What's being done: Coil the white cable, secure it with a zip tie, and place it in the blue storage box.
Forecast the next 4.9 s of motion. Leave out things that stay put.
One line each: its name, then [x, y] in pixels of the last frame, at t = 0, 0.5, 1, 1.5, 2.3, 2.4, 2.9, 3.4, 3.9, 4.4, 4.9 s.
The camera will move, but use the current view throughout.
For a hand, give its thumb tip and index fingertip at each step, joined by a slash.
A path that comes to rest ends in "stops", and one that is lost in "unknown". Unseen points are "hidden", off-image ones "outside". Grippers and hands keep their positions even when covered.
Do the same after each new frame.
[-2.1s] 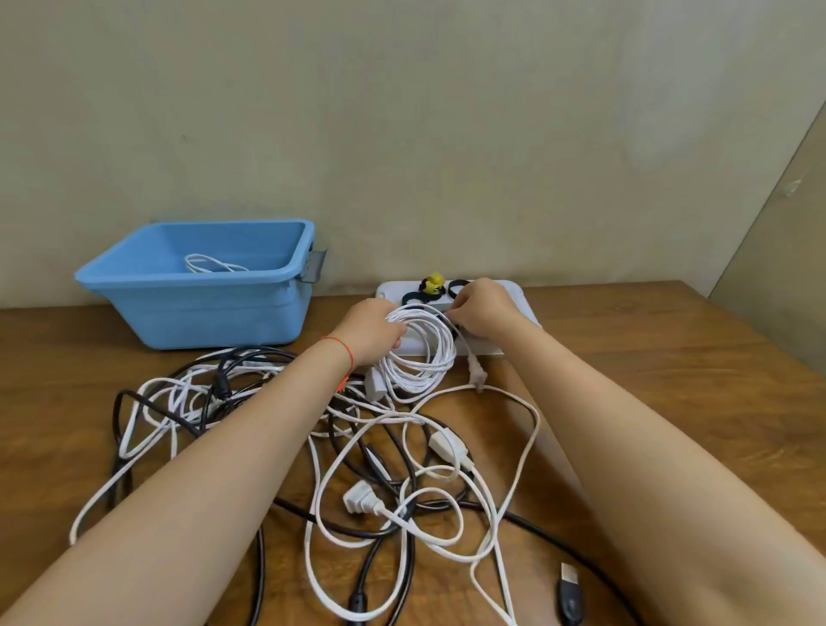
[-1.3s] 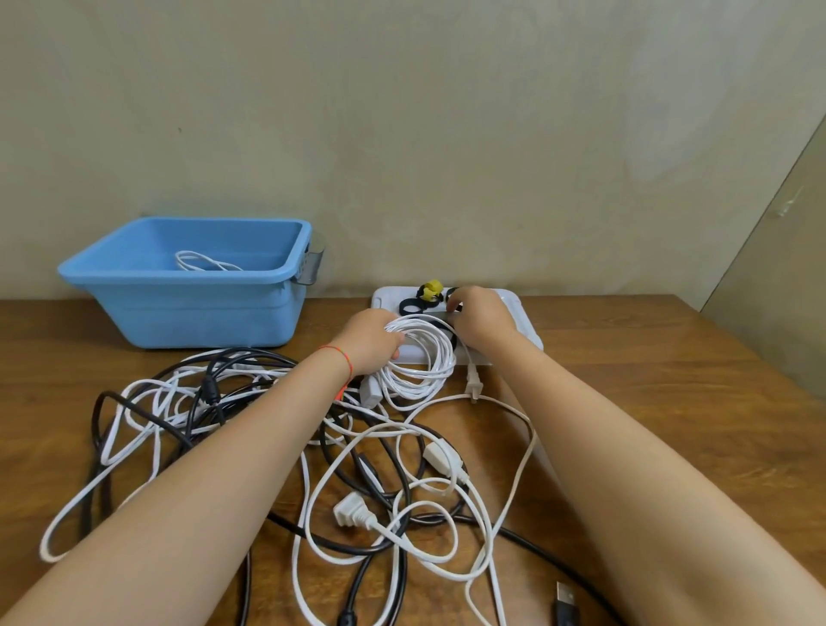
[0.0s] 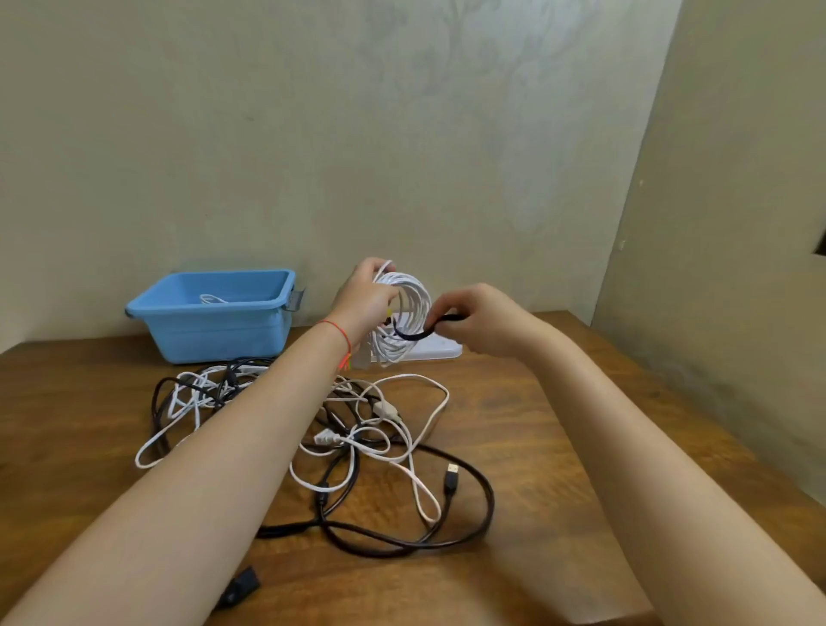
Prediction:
coiled white power cable: [400, 318] [479, 333] [474, 374] [469, 386] [469, 383] [470, 383] [476, 382] [476, 388] [476, 387] [479, 391] [481, 384]
black cable tie strap: [426, 330] [494, 312] [480, 338] [477, 363] [485, 350] [488, 349] [497, 349] [487, 352] [485, 352] [491, 358] [490, 362]
left hand: [395, 292]/[404, 272] [483, 284]/[490, 280] [466, 313]/[460, 341] [458, 336]/[455, 352] [469, 333]/[475, 347] [471, 333]/[477, 344] [476, 345]/[483, 338] [478, 348]/[487, 348] [476, 352]/[481, 354] [480, 360]/[486, 359] [486, 361]/[482, 345]
right hand: [441, 326]/[429, 330] [490, 328]/[500, 319] [481, 338]/[489, 338] [473, 365]/[484, 359] [474, 356]/[486, 350] [476, 355]/[489, 348] [484, 356]/[494, 348] [489, 351]/[491, 349] [491, 350]/[491, 349] [490, 350]/[495, 352] [494, 353]/[491, 346]

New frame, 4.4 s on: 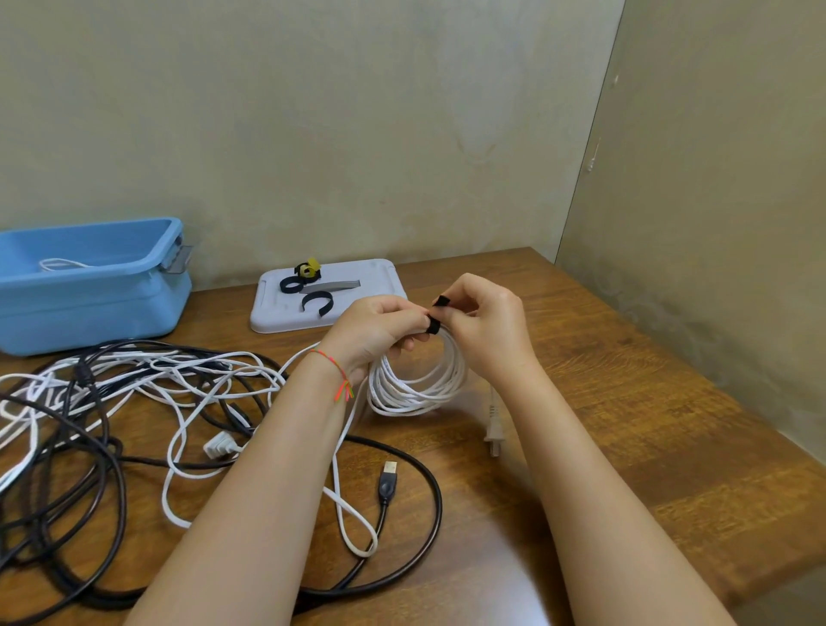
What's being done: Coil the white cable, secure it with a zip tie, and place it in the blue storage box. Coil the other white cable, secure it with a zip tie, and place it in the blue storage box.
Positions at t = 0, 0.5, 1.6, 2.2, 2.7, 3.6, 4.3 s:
coiled white power cable: [416, 370] [417, 361] [334, 319] [192, 331] [29, 255] [50, 257] [10, 271]
black cable tie strap: [436, 318] [435, 324] [347, 277] [154, 281] outside hidden hidden
left hand: [422, 322]/[430, 320] [429, 322]/[424, 302] [331, 280]/[337, 283] [141, 266]/[175, 265] outside [2, 253]/[14, 286] [91, 326]/[106, 351]
right hand: [434, 308]/[440, 310] [439, 311]/[436, 303] [325, 293]/[335, 323] [163, 283]/[192, 281] [9, 239]/[57, 193] [26, 250]/[67, 249] [144, 353]/[158, 361]

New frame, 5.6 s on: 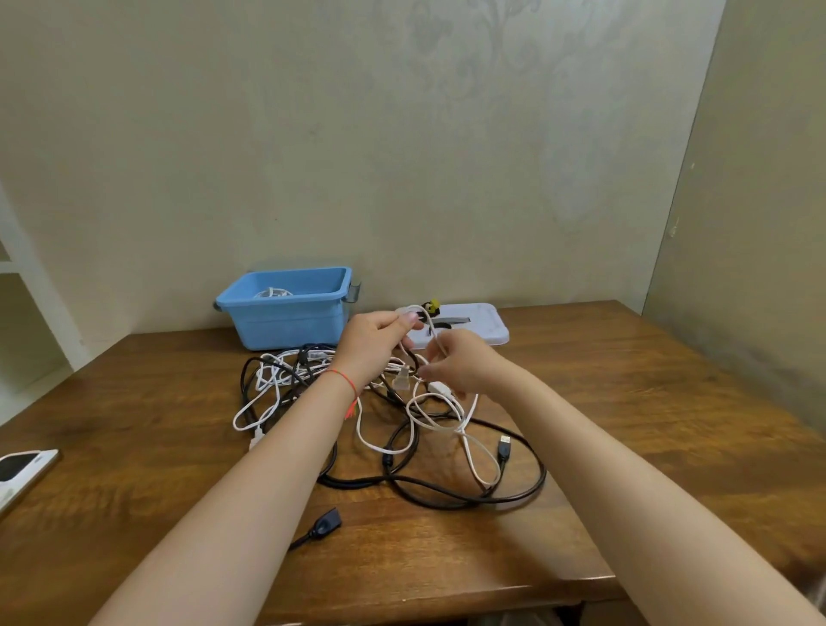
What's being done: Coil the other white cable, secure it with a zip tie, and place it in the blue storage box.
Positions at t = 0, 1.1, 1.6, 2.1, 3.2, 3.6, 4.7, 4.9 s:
left hand: [412, 314]/[422, 329] [414, 382]/[420, 380] [415, 336]/[403, 324] [388, 320]/[402, 343] [408, 329]/[413, 361] [404, 302]/[425, 325] [410, 329]/[393, 364] [404, 339]/[415, 360]
right hand: [419, 359]/[429, 360] [420, 333]/[406, 337] [423, 345]/[421, 356] [401, 337]/[409, 351] [486, 273]/[474, 297] [470, 291]/[459, 309] [443, 312]/[442, 316] [437, 336]/[436, 340]

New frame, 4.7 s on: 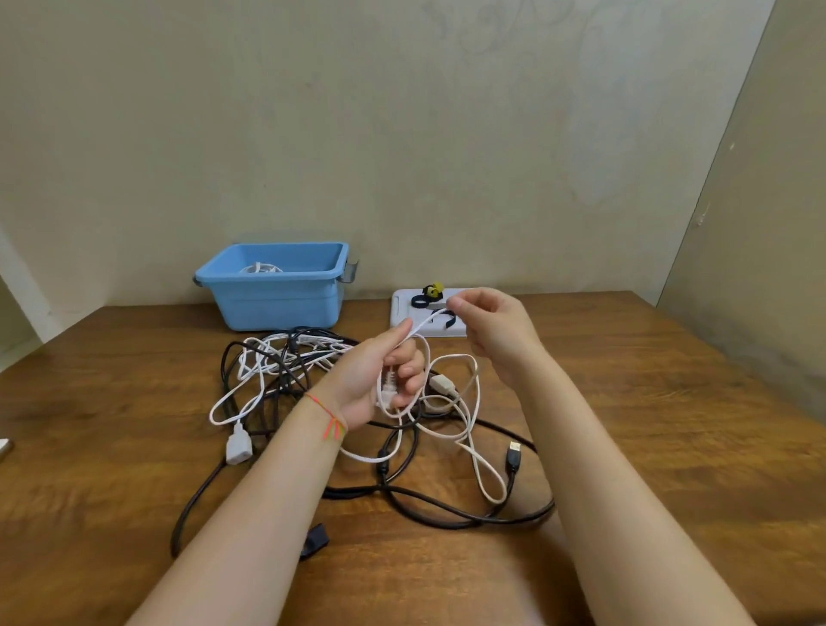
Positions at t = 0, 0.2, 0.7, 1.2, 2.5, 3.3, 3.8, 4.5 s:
white extension cord: [429, 387] [426, 390] [424, 391] [434, 407] [411, 394] [379, 370] [386, 330] [393, 359]
left hand: [414, 321]/[394, 361] [406, 331]/[420, 357] [376, 328]/[401, 323] [363, 319]/[374, 353] [382, 331]/[381, 369] [317, 333]/[326, 338] [405, 338]/[415, 361] [418, 362]/[381, 384]
right hand: [452, 301]/[451, 305] [443, 327]/[441, 332] [475, 335]/[477, 338] [424, 376]/[428, 378] [392, 350]/[386, 361] [450, 360]/[450, 356] [406, 388]/[388, 378] [429, 355]/[431, 351]

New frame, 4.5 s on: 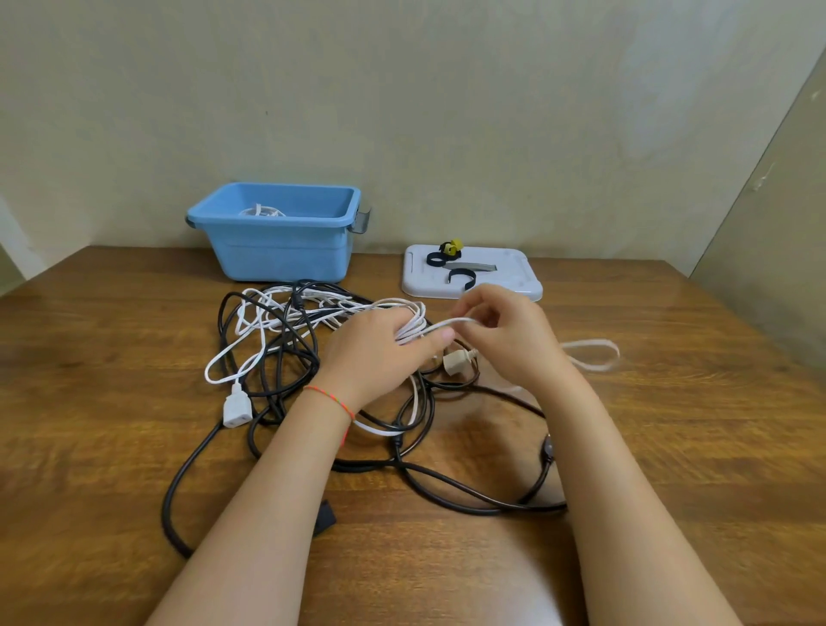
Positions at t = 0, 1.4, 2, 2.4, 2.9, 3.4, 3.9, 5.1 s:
white extension cord: [413, 323] [383, 322] [428, 338] [415, 329] [397, 317] [391, 331] [406, 328] [413, 344]
left hand: [442, 327]/[399, 350] [326, 285]/[342, 300] [446, 313]/[441, 333] [411, 298]/[416, 315] [381, 277]/[391, 297] [400, 297]/[399, 311] [391, 292]/[424, 319] [399, 290]/[372, 334]
right hand: [454, 320]/[457, 316] [475, 282]/[464, 299] [466, 290]/[450, 311] [462, 283]/[451, 297] [448, 296]/[428, 290] [416, 337]/[422, 308] [473, 285]/[467, 284] [465, 313]/[441, 294]

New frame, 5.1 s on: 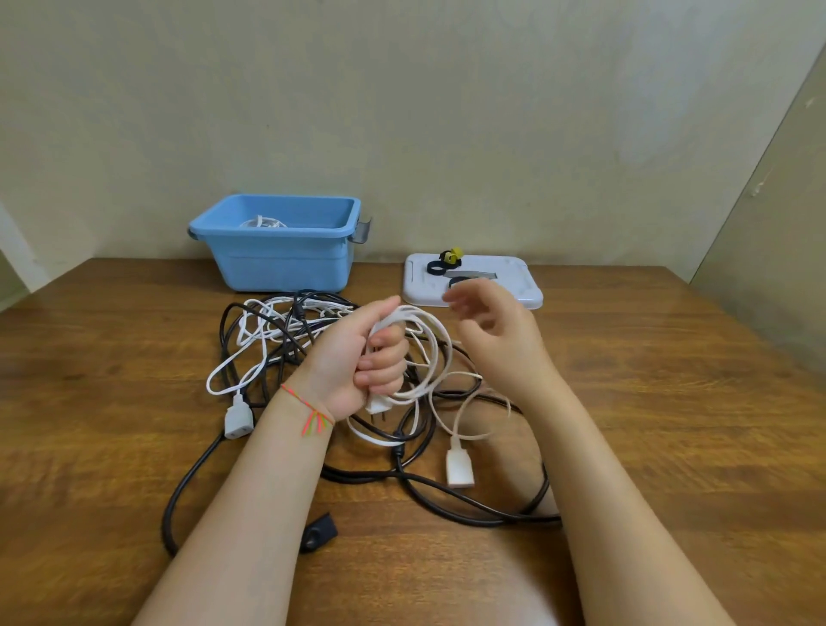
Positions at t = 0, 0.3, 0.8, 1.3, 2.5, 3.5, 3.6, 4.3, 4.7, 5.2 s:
white extension cord: [413, 354] [405, 352] [393, 317] [428, 347] [370, 322] [394, 324] [387, 320] [388, 313] [407, 381] [437, 348]
left hand: [399, 300]/[372, 344] [376, 300]/[365, 334] [383, 280]/[395, 306] [421, 292]/[415, 344] [369, 273]/[402, 284] [367, 275]/[356, 318] [357, 272]/[346, 313] [407, 297]/[419, 327] [414, 285]/[437, 374] [421, 304]/[446, 344]
right hand: [465, 322]/[441, 304] [447, 326]/[438, 324] [415, 364]/[430, 382] [456, 292]/[463, 313] [412, 374]/[417, 384] [431, 342]/[423, 353] [427, 358]/[415, 361] [409, 343]/[409, 325] [407, 328]/[412, 330] [441, 295]/[449, 303]

